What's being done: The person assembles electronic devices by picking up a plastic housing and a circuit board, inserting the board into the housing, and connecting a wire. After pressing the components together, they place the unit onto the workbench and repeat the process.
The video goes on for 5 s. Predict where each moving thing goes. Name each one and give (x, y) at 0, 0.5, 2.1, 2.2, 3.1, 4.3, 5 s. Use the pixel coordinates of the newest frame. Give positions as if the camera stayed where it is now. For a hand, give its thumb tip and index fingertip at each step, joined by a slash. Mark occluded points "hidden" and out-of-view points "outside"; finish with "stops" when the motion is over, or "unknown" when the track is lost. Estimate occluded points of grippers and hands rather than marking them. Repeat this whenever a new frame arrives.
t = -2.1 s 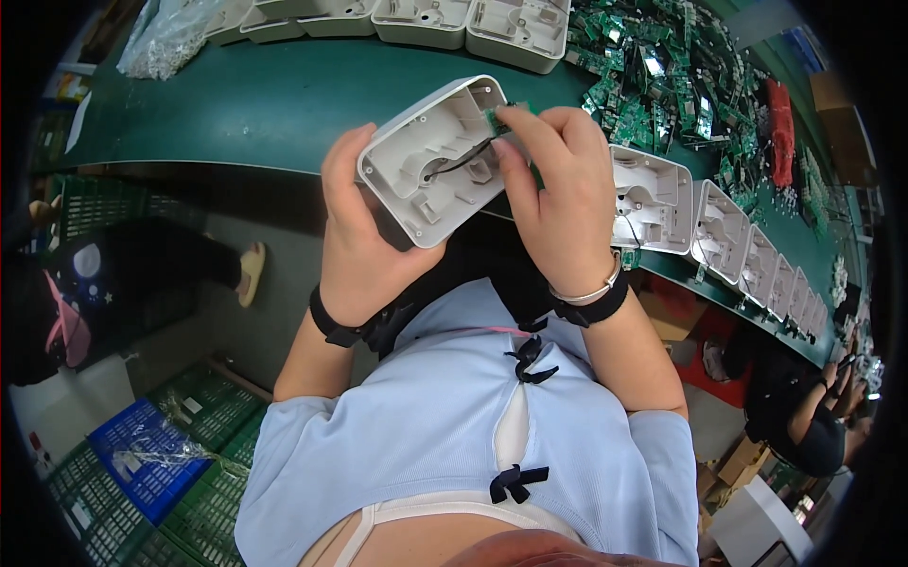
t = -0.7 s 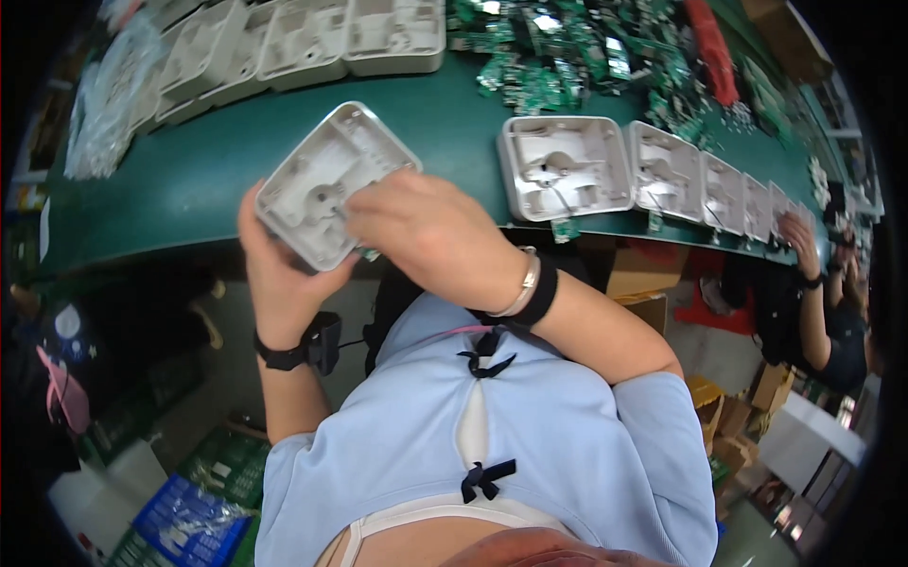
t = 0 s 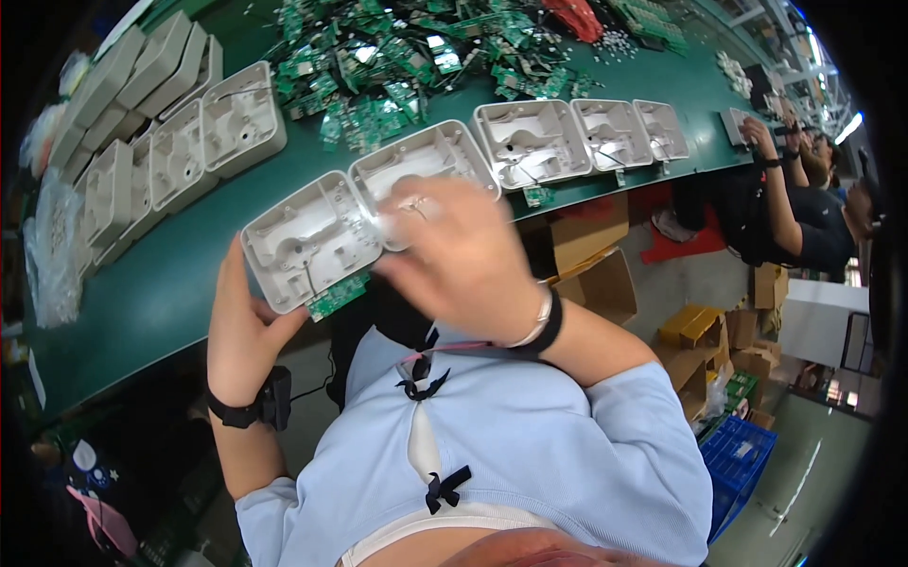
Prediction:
white plastic housing: (312, 242) (320, 235) (658, 125) (653, 119) (640, 119) stops
white plastic housing: (423, 167) (445, 180) (691, 136) (689, 128) hidden (681, 123) (681, 123)
white plastic housing: (531, 142) (529, 133) (722, 137) (723, 128) hidden (702, 120) (702, 120)
white plastic housing: (611, 135) (624, 126) hidden hidden hidden (717, 116) (717, 116)
white plastic housing: (106, 191) (106, 191) hidden hidden (107, 194) (309, 253) (332, 247)
green circuit board with wire: hidden hidden hidden hidden hidden (456, 171) (499, 152)
left hand: (298, 314)/(246, 228) (298, 305)/(247, 219) (639, 175)/(626, 146) (638, 175)/(625, 141) (130, 216)/(84, 226) (332, 329)/(271, 251) (343, 324)/(286, 243)
right hand: (388, 273)/(384, 211) (496, 174)/(568, 102) (687, 125)/(690, 107) (689, 124)/(691, 107) (654, 124)/(652, 89) (501, 137)/(486, 123) (531, 220)/(555, 224)

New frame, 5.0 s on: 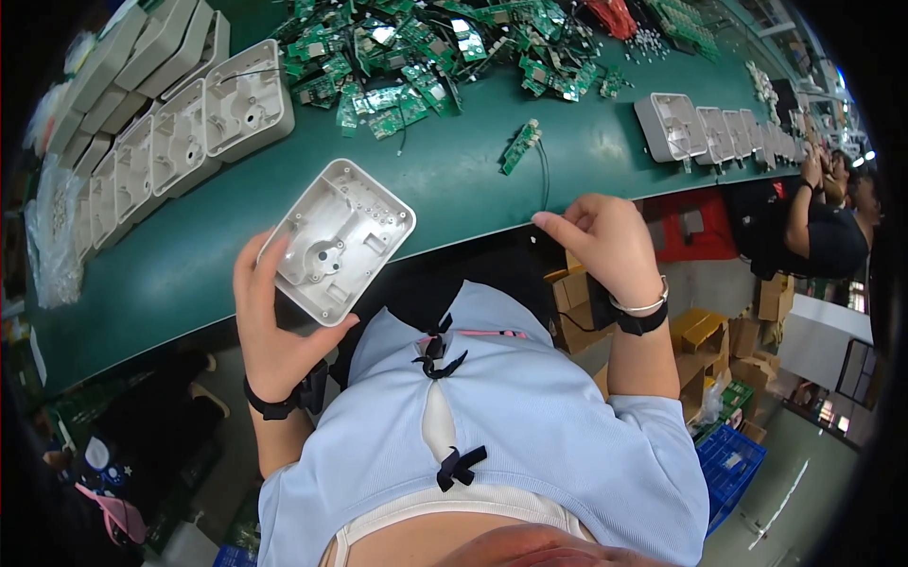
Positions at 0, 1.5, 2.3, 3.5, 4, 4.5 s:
white plastic housing: (338, 241) (366, 219) stops
green circuit board with wire: (519, 146) (517, 146) (484, 163) (443, 173) (425, 199) (432, 240)
left hand: (347, 317)/(289, 235) (367, 297)/(286, 204) (377, 297)/(293, 202) (376, 299)/(287, 208) (371, 300)/(288, 209) (371, 306)/(281, 209)
right hand: (547, 220)/(571, 226) (432, 211)/(423, 195) (400, 237)/(399, 224) (425, 225)/(435, 220) (436, 223)/(439, 191) (434, 258)/(438, 232)

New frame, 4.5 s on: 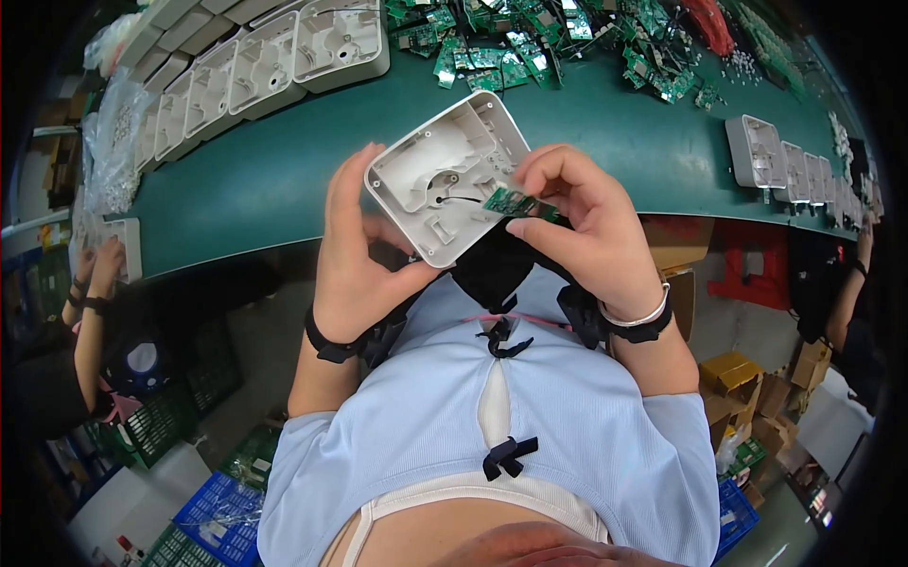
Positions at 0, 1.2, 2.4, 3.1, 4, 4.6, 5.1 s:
white plastic housing: (451, 179) (427, 171) (705, 156) (710, 146) stops
green circuit board with wire: (516, 204) (481, 237) hidden (728, 192) hidden hidden hidden
white plastic housing: hidden hidden hidden hidden hidden (290, 211) (335, 192)
white plastic housing: hidden hidden hidden hidden hidden (244, 173) (276, 172)
left hand: (437, 261)/(365, 144) (430, 255)/(354, 141) (364, 182)/(316, 112) (199, 145)/(166, 139) (154, 162)/(138, 155) (299, 281)/(247, 230) (336, 250)/(294, 205)
right hand: (514, 222)/(524, 197) (464, 245)/(463, 224) (721, 205)/(720, 194) (730, 195)/(731, 183) (682, 15)/outside outside outside

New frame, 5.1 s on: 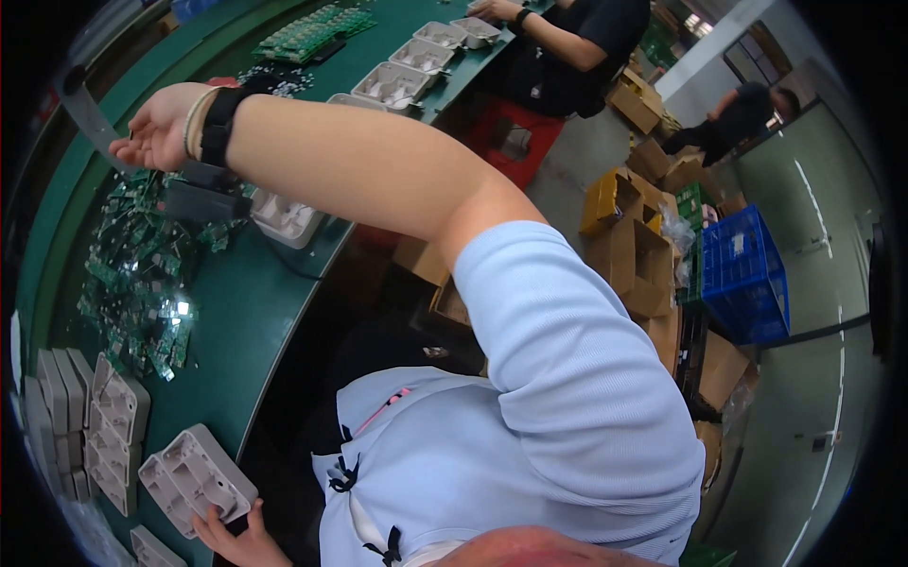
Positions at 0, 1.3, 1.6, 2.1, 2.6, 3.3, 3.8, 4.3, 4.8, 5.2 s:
white plastic housing: (210, 472) (215, 350) (203, 350) (209, 343) (215, 334) (243, 331) (235, 348) (237, 349) (231, 355) (206, 374)
green circuit board with wire: hidden (303, 254) (289, 268) (278, 285) (283, 273) (262, 267) (254, 291) (260, 293) (279, 361) (280, 348)
left hand: (248, 501)/(201, 499) (277, 401)/(223, 350) (274, 394)/(195, 339) (286, 388)/(202, 343) (286, 385)/(200, 344) (262, 399)/(180, 356) (255, 411)/(176, 366) (271, 420)/(184, 374) (282, 416)/(193, 381) (297, 406)/(199, 378)
right hand: (134, 130)/(118, 148) (279, 327)/(268, 318) (269, 341)/(261, 335) (267, 353)/(258, 348) (260, 356)/(257, 346) (267, 292)/(268, 267) (275, 296)/(275, 288) (266, 309)/(274, 297) (285, 381)/(274, 367) (296, 370)/(285, 354)

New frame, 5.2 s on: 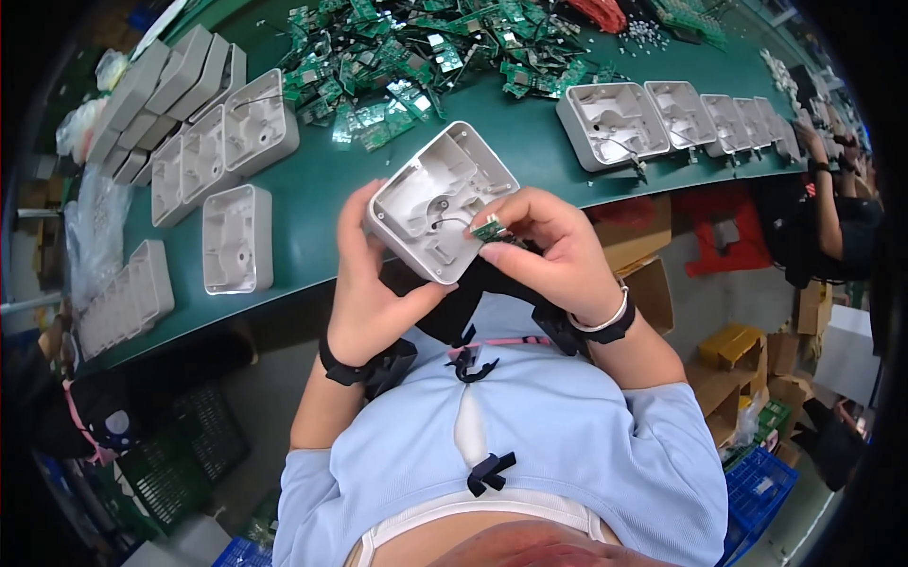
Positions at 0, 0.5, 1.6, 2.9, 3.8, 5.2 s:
white plastic housing: (441, 201) (451, 195) (503, 158) (526, 147) stops
green circuit board with wire: (491, 228) (488, 258) (523, 222) (540, 205) stops
white plastic housing: (237, 240) (237, 240) (237, 240) (337, 223) (348, 214) (339, 210)
green circuit board with wire: hidden hidden hidden (438, 94) (447, 102) (382, 155)
left hand: (449, 286)/(376, 181) (450, 280)/(381, 170) (475, 236)/(421, 132) (357, 280)/(279, 198) (372, 278)/(278, 204) (360, 279)/(281, 201)
right hand: (491, 262)/(496, 240) (506, 264)/(498, 249) (537, 220)/(522, 204) (424, 64)/(431, 73) (420, 140)/(403, 127) (360, 210)/(350, 169)

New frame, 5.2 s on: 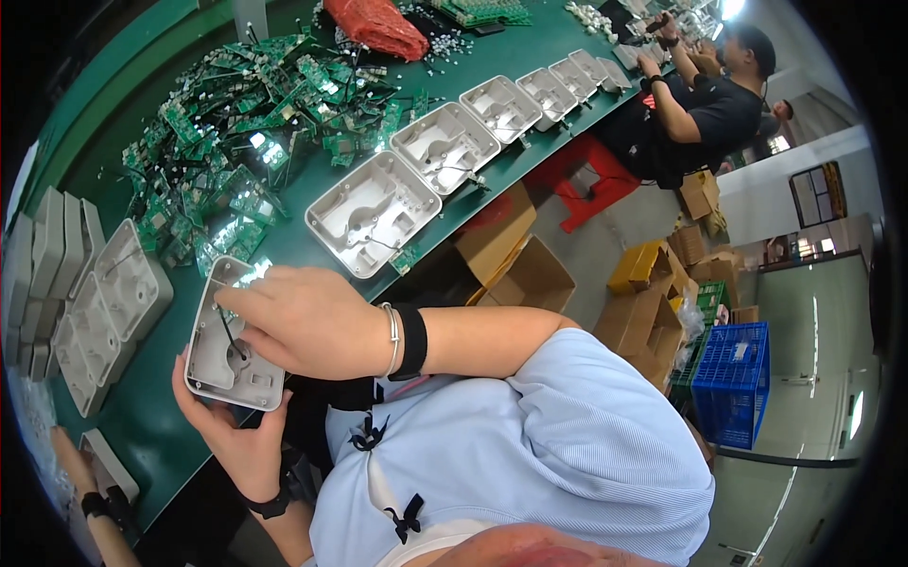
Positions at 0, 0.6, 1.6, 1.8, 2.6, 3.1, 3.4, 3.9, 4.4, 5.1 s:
white plastic housing: (234, 340) (238, 335) (241, 336) (243, 333) (250, 325) (271, 324) (278, 302) (291, 290) (314, 264) (309, 268)
green circuit board with wire: (250, 276) hidden (271, 341) (286, 340) (295, 363) (317, 384) (318, 363) (326, 350) (351, 316) (347, 315)
left hand: (282, 394)/(181, 353) (282, 392)/(183, 348) (296, 382)/(197, 350) (298, 382)/(194, 346) (292, 382)/(193, 333) (302, 388)/(206, 312) (301, 375)/(220, 307) (311, 360)/(230, 292) (142, 353)/(87, 348) (128, 343)/(94, 352)
right hand: (252, 335)/(228, 302) (251, 318)/(228, 294) (286, 350)/(253, 333) (297, 362)/(268, 348) (318, 370)/(301, 361) (319, 375)/(309, 363) (315, 364)/(316, 354) (330, 342)/(329, 332) (354, 302)/(353, 293) (390, 282)/(369, 258)

